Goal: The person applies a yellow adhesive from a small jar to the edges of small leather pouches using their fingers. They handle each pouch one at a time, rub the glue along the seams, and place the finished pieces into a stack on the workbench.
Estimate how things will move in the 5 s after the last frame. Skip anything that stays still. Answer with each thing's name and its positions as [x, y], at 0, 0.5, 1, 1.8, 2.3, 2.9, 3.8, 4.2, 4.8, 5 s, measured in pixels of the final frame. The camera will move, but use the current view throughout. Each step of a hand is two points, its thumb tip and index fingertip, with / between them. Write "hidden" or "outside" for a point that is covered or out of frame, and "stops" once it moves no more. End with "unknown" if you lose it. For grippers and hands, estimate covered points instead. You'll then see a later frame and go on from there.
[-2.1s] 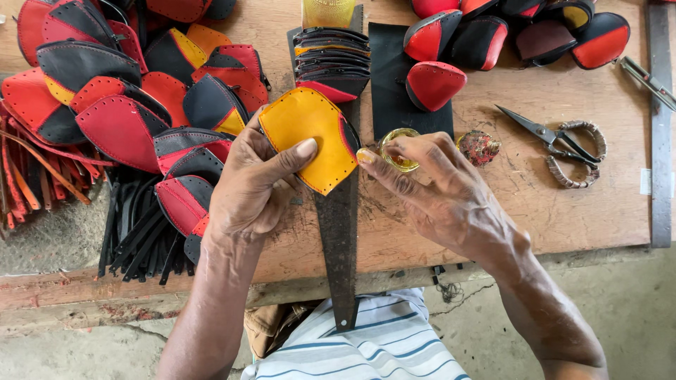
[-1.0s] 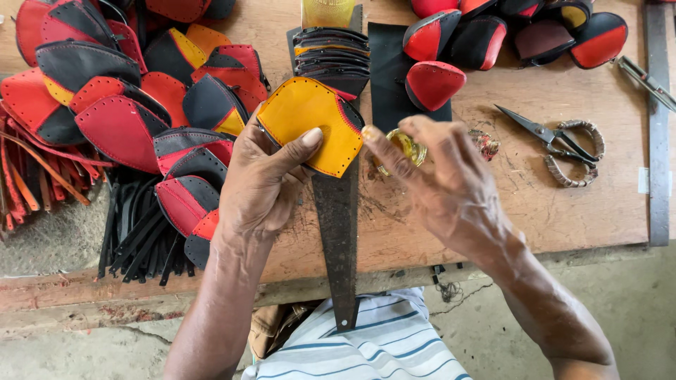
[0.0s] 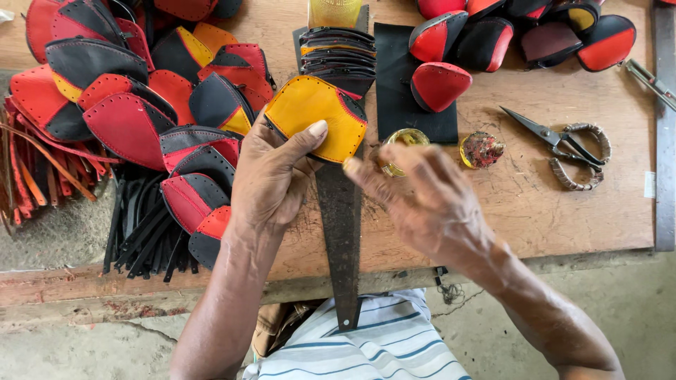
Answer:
yellow leather pouch: [317, 118] [342, 128] [357, 102] [359, 92] [343, 89] stops
red and black leather pouch: hidden hidden [286, 124] [286, 124] hidden hidden [281, 116] [253, 92] [260, 93] [298, 114]
left hand: [315, 123]/[305, 93] [338, 117]/[323, 101] [363, 96]/[368, 83] [369, 89]/[371, 65] [337, 92]/[328, 69] [328, 86]/[314, 68] [287, 126]/[292, 103] [235, 123]/[251, 80] [258, 118]/[234, 112] [282, 141]/[267, 143]
right hand: [395, 181]/[347, 170] [429, 179]/[421, 151] [448, 156]/[442, 125] [444, 157]/[438, 124] [441, 158]/[435, 127] [439, 160]/[436, 129] [417, 188]/[412, 141] [428, 174]/[421, 138] [462, 185]/[458, 142] [453, 163]/[443, 120]

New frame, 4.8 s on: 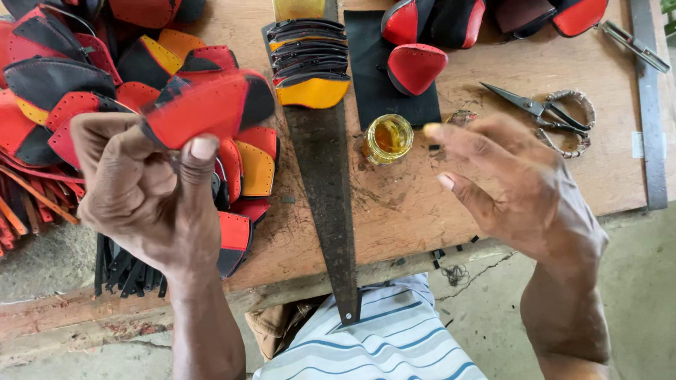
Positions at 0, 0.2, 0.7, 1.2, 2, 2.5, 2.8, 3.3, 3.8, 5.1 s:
red and black leather pouch: [208, 109] [247, 128] [316, 172] [316, 199] [309, 194] [298, 194] [303, 203] [306, 187] [327, 176] [332, 199]
left hand: [217, 132]/[190, 128] [240, 154]/[227, 157] [320, 175]/[319, 142] [323, 201]/[332, 179] [305, 194]/[323, 166] [294, 191]/[314, 168] [302, 200]/[316, 179] [303, 181]/[320, 162] [319, 177]/[314, 145] [323, 208]/[327, 187]
right hand: [437, 177]/[428, 135] [428, 155]/[414, 112] [405, 207]/[402, 111] [380, 255]/[362, 160] [365, 254]/[345, 222] [363, 193]/[339, 176] [348, 212]/[329, 184] [349, 222]/[327, 183] [412, 189]/[407, 142] [404, 260]/[367, 167]

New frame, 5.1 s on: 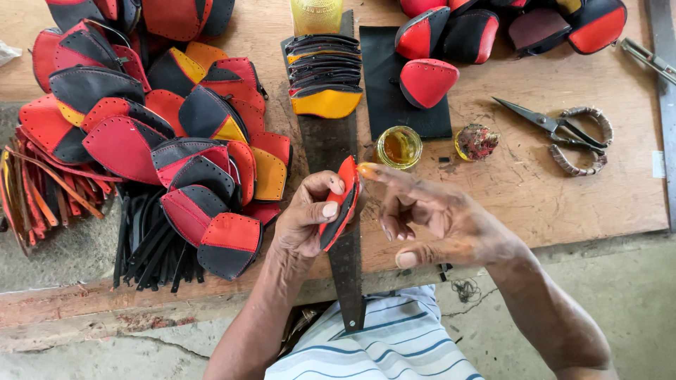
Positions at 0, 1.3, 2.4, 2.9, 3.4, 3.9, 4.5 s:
red and black leather pouch: [339, 203] [338, 178] [338, 194] [335, 166] [345, 180] [335, 178] [331, 182]
left hand: [331, 212]/[336, 193] [331, 188]/[337, 152] [327, 214]/[335, 183] [325, 176]/[331, 143] [335, 190]/[351, 157] [328, 186]/[343, 175] [330, 183]/[341, 167]
right hand: [406, 263]/[374, 173] [386, 194]/[354, 181] [373, 224]/[356, 165] [394, 198]/[375, 175] [412, 186]/[401, 162] [472, 149]/[512, 110] [390, 262]/[357, 171]

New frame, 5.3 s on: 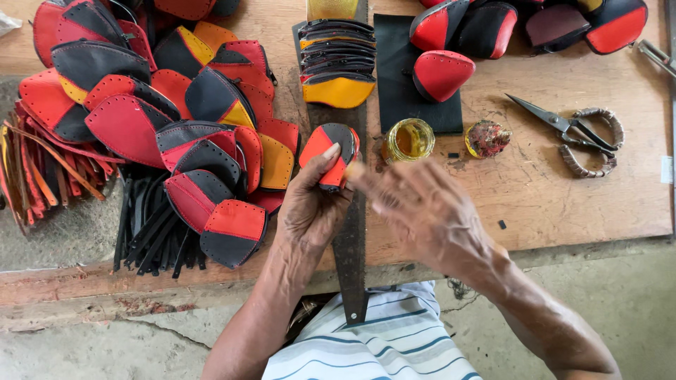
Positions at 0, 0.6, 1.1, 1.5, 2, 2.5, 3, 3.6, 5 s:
red and black leather pouch: [330, 155] [329, 150] [331, 151] [335, 154] [346, 160] [333, 211] [322, 225] [322, 228] [320, 208]
left hand: [328, 150]/[333, 141] [327, 144]/[333, 134] [330, 143]/[338, 133] [331, 155]/[339, 144] [341, 163]/[356, 146] [336, 215]/[351, 187] [327, 230]/[350, 197] [329, 231]/[350, 202] [323, 205]/[341, 184]
right hand: [378, 204]/[354, 170] [399, 185]/[353, 176] [401, 182]/[351, 176] [398, 172]/[363, 143] [401, 185]/[351, 182] [408, 201]/[401, 164] [398, 211]/[371, 194] [403, 198]/[374, 194] [401, 198]/[369, 193]

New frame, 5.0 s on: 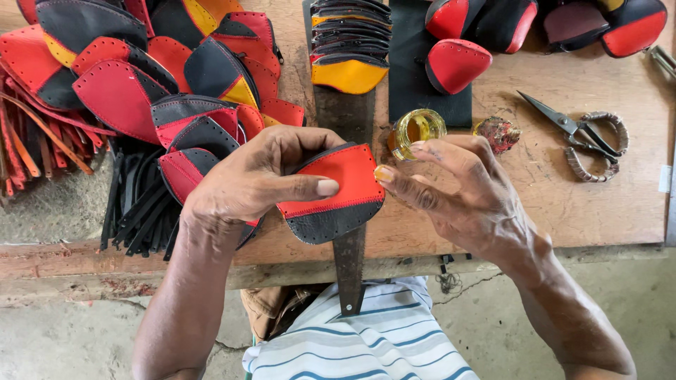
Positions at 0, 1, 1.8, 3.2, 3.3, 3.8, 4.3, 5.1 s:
red and black leather pouch: [332, 193] [337, 165] [331, 148] [326, 120] [327, 120] [338, 117] [376, 131] [344, 158]
left hand: [337, 190]/[354, 170] [331, 173]/[341, 130] [327, 158]/[329, 107] [328, 127]/[321, 82] [334, 125]/[324, 85] [342, 125]/[317, 84] [333, 155]/[361, 111] [351, 159]/[357, 136]
right hand: [412, 189]/[383, 181] [435, 175]/[386, 151] [408, 181]/[386, 164] [412, 173]/[383, 156] [418, 177]/[377, 159] [423, 177]/[408, 154] [422, 184]/[416, 143] [473, 191]/[495, 146]

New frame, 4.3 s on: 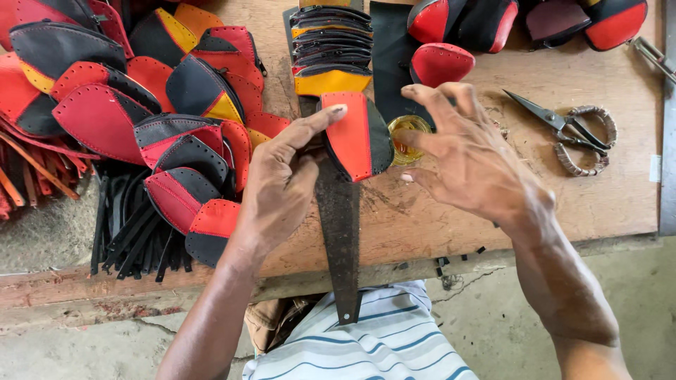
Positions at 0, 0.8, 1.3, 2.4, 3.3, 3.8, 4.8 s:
red and black leather pouch: [356, 136] [324, 165] [327, 199] [321, 185] [316, 166] [315, 160] [303, 144]
left hand: [315, 162]/[339, 117] [331, 166]/[336, 142] [337, 201]/[351, 175] [327, 182]/[338, 154] [316, 166]/[311, 131] [315, 158]/[309, 114] [302, 142]/[299, 98]
right hand: [407, 185]/[398, 144] [454, 190]/[471, 145] [401, 228]/[386, 176] [398, 265]/[382, 213] [384, 222]/[369, 152] [387, 223]/[386, 145] [377, 213]/[354, 165]

